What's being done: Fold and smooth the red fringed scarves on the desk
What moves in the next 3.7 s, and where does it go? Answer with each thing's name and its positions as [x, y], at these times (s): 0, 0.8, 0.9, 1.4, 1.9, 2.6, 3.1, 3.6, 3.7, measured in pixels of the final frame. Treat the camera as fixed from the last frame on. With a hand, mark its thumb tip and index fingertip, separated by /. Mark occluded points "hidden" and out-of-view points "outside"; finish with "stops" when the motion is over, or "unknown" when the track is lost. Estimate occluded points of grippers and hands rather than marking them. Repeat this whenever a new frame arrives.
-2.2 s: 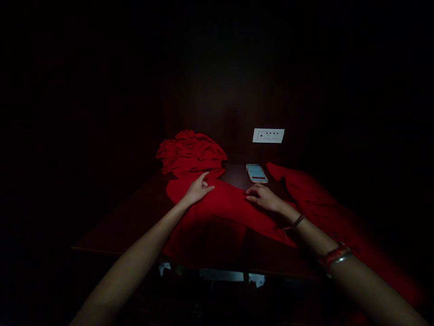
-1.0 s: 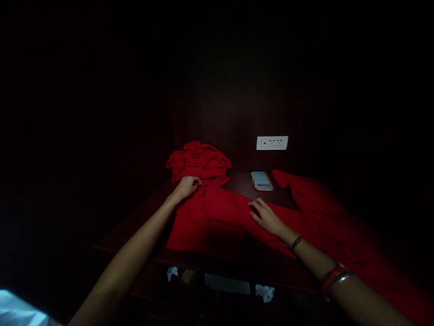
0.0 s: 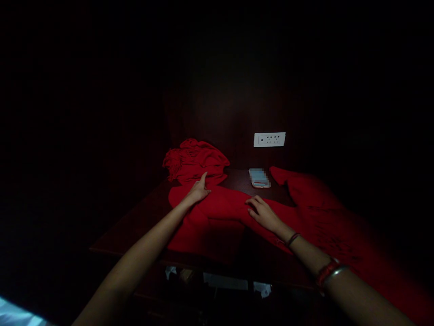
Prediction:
red fringed scarf: [224, 208] [228, 212] [231, 212] [228, 210] [229, 209] [235, 215] stops
left hand: [210, 191]/[205, 173] [241, 207]/[227, 201] [235, 202]/[226, 198] [223, 198]/[225, 190] [220, 197]/[226, 185] [234, 203]/[230, 195] [230, 194]/[229, 191] [229, 201]/[226, 189] [230, 203]/[225, 190]
right hand: [250, 209]/[244, 204] [238, 189]/[234, 189] [236, 189]/[233, 189] [235, 206]/[229, 200] [241, 203]/[240, 203] [294, 218]/[295, 219] [272, 222]/[269, 211] [310, 221]/[304, 210] [323, 229]/[317, 214]

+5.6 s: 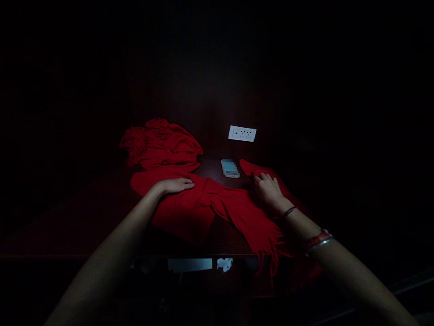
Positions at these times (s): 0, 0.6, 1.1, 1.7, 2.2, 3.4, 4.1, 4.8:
left hand: [197, 185]/[195, 188] [201, 180]/[197, 180] [195, 184]/[190, 179] [189, 189]/[190, 186] [139, 199]/[161, 193] [210, 183]/[203, 189] [203, 186]/[194, 175] [200, 191]/[191, 175]
right hand: [254, 184]/[253, 181] [233, 188]/[231, 188] [249, 183]/[243, 184] [253, 194]/[250, 194] [268, 191]/[266, 191] [243, 194]/[242, 183] [261, 211]/[260, 205] [262, 203]/[259, 201]

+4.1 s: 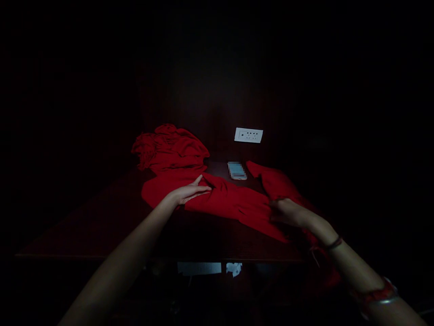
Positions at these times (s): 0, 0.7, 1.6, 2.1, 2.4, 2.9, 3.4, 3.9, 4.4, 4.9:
red fringed scarf: [221, 199] [220, 199] [220, 201] [221, 201] [219, 208] [216, 201] [211, 195] [213, 199] [214, 195] [212, 196]
left hand: [210, 189]/[200, 178] [207, 193]/[198, 178] [214, 189]/[211, 197] [211, 199]/[206, 197] [201, 212]/[203, 202] [192, 186]/[194, 169] [195, 194]/[198, 188] [194, 188]/[198, 186] [192, 200]/[198, 196] [186, 209]/[195, 192]
right hand: [270, 214]/[268, 208] [270, 206]/[267, 203] [235, 198]/[233, 189] [238, 198]/[239, 189] [235, 216]/[233, 200] [228, 215]/[234, 185] [212, 203]/[207, 197] [209, 226]/[198, 214] [207, 217]/[196, 209] [209, 220]/[202, 223]

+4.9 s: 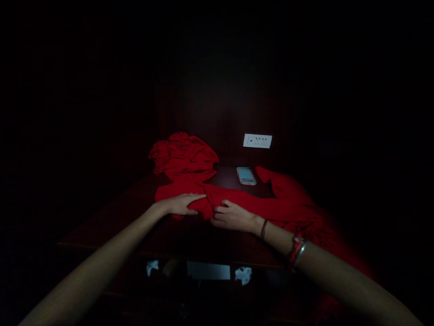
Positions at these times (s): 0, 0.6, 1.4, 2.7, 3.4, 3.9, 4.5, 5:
red fringed scarf: [221, 200] [222, 198] [223, 204] [225, 206] [224, 209] [218, 202] [214, 207] [208, 206]
left hand: [197, 212]/[205, 196] [197, 192]/[199, 196] [211, 190]/[207, 181] [199, 209]/[200, 192] [189, 204]/[187, 186] [197, 204]/[193, 204] [185, 209]/[184, 203] [186, 217]/[184, 204]
right hand: [218, 223]/[211, 226] [220, 211]/[210, 209] [238, 215]/[239, 196] [253, 204]/[252, 202] [244, 203]/[241, 197] [227, 222]/[228, 202] [225, 224]/[228, 199] [208, 226]/[204, 209]

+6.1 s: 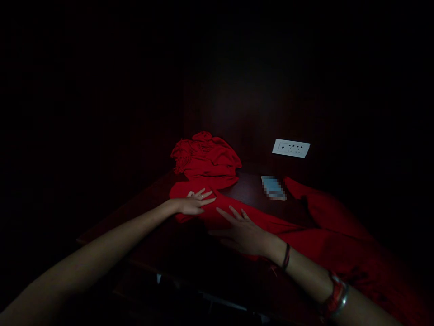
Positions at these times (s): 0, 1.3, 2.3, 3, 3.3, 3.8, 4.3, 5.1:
red fringed scarf: [228, 209] [236, 225] [266, 231] [260, 237] [258, 239] [266, 260] [267, 265] [272, 275]
left hand: [204, 214]/[216, 201] [180, 202]/[183, 190] [242, 223]/[235, 207] [232, 196]/[231, 194] [227, 197]/[227, 197] [262, 261]/[249, 256] [268, 270]/[261, 265] [261, 271]/[249, 272]
right hand: [222, 242]/[212, 230] [269, 228]/[267, 211] [303, 244]/[282, 215] [309, 280]/[289, 235] [290, 267]/[280, 229] [293, 269]/[287, 254] [277, 268]/[281, 272] [289, 261]/[288, 266]

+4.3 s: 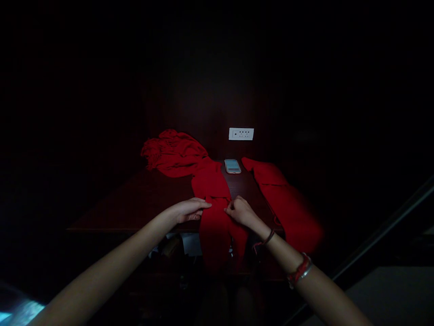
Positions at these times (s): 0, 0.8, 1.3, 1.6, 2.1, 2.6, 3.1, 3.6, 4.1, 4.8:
red fringed scarf: [218, 208] [219, 211] [217, 208] [218, 209] [218, 212] [215, 199] [218, 193] [219, 194] [217, 196] [215, 198]
left hand: [214, 207]/[212, 208] [211, 209]/[206, 213] [198, 216]/[200, 206] [199, 222]/[204, 217] [212, 206]/[212, 212] [211, 184]/[208, 187] [212, 181]/[208, 184] [214, 189]/[210, 191] [214, 190]/[209, 191] [202, 189]/[201, 190]
right hand: [226, 209]/[229, 213] [230, 202]/[229, 204] [235, 202]/[229, 190] [238, 213]/[229, 193] [227, 210]/[224, 184] [220, 199]/[223, 181] [225, 184]/[227, 175] [229, 187]/[227, 183] [222, 192]/[223, 185] [228, 190]/[228, 184]

